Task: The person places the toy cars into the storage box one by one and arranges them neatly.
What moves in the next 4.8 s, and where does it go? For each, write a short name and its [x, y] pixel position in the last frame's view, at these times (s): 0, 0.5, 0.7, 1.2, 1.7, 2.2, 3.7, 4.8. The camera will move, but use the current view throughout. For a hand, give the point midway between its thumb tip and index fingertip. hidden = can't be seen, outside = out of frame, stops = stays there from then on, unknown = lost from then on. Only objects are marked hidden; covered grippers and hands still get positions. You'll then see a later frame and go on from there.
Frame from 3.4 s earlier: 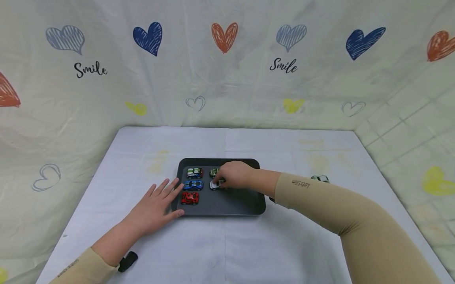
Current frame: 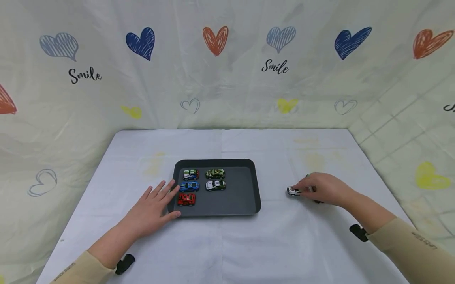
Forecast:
white and pink toy car: [297, 192] [277, 179] [266, 178] [236, 179] [223, 189] [217, 197] stops
right hand: [304, 193] [283, 182] [272, 182] [242, 182] [228, 192] [221, 200] [221, 192] [292, 174]

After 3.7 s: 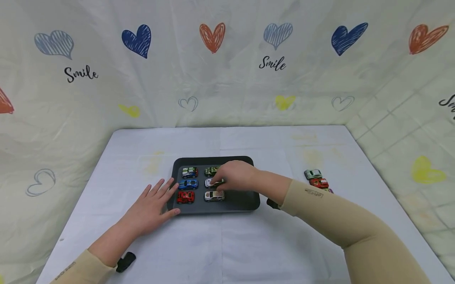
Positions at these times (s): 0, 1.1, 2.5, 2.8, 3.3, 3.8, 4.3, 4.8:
pale green toy car: [313, 174] hidden [313, 173] [311, 171] [300, 166] [261, 159] [239, 163] [237, 169]
right hand: [220, 189] [290, 171] [318, 174] [316, 172] [304, 167] [267, 160] [243, 163] [240, 170]

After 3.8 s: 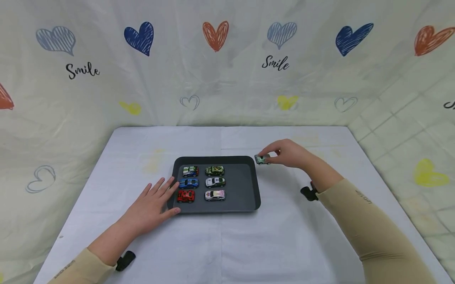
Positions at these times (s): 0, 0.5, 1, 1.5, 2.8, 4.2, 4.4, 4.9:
pale green toy car: [262, 159] [240, 163] [238, 169] stops
orange toy car: [320, 184] [320, 184] [320, 184] [320, 184] [320, 184] [318, 184] [317, 182] [306, 173]
right hand: [269, 160] [244, 163] [241, 170] [242, 167] [297, 178] [325, 186] [325, 185] [313, 176]

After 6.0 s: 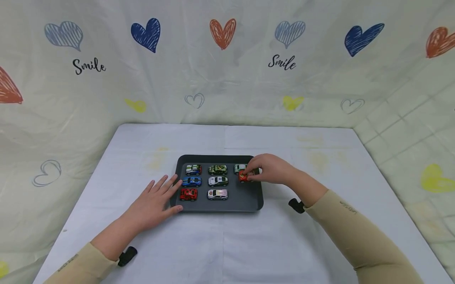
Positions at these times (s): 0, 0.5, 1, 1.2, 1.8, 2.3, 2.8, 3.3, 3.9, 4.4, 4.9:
purple toy car: [328, 196] [328, 196] [328, 196] [328, 196] [328, 196] [328, 196] [328, 196] [329, 196] [326, 194] [311, 188] [274, 183]
right hand: [252, 178] [249, 183] [247, 180] [248, 179] [268, 179] [306, 187] [327, 195] [332, 200] [332, 197] [316, 191] [278, 187]

